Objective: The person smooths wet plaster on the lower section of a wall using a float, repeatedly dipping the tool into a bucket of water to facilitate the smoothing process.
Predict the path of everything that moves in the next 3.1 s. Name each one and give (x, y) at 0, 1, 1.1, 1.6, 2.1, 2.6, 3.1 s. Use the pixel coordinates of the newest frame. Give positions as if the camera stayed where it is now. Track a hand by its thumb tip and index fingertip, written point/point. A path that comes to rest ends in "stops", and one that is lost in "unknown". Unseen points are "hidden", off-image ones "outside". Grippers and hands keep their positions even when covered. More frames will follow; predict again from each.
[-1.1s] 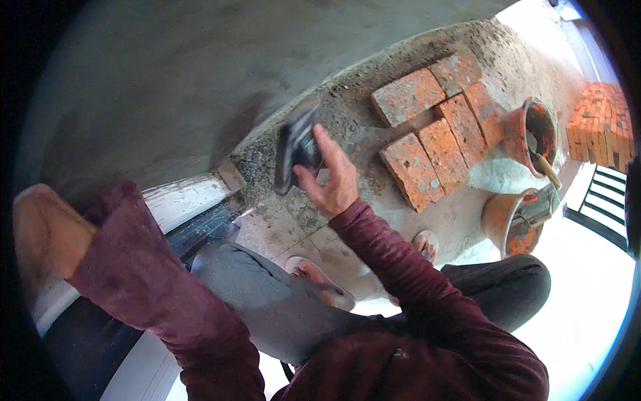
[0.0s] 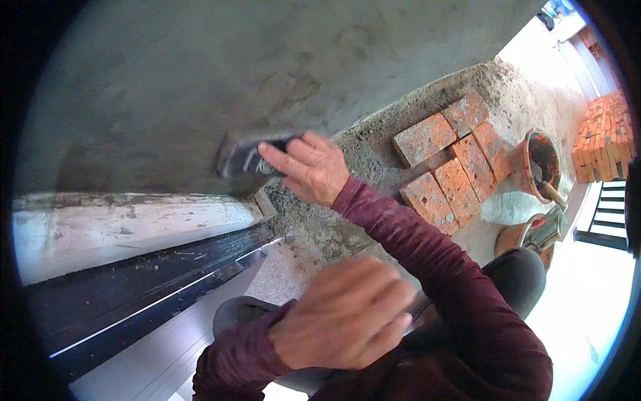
black plastering float: (260, 153) (219, 166) (179, 140) (169, 137) (563, 239) (533, 269) (280, 144)
left hand: (404, 317)/(396, 304) (400, 319)/(398, 314) (398, 329)/(398, 320) (391, 330)/(397, 317) (388, 344)/(407, 321) (425, 331)/(431, 316) (408, 317)/(408, 310)
right hand: (293, 173)/(266, 145) (262, 185)/(211, 173) (226, 153)/(158, 157) (219, 154)/(155, 165) (560, 228)/(555, 209) (539, 269)/(537, 260) (347, 177)/(263, 176)

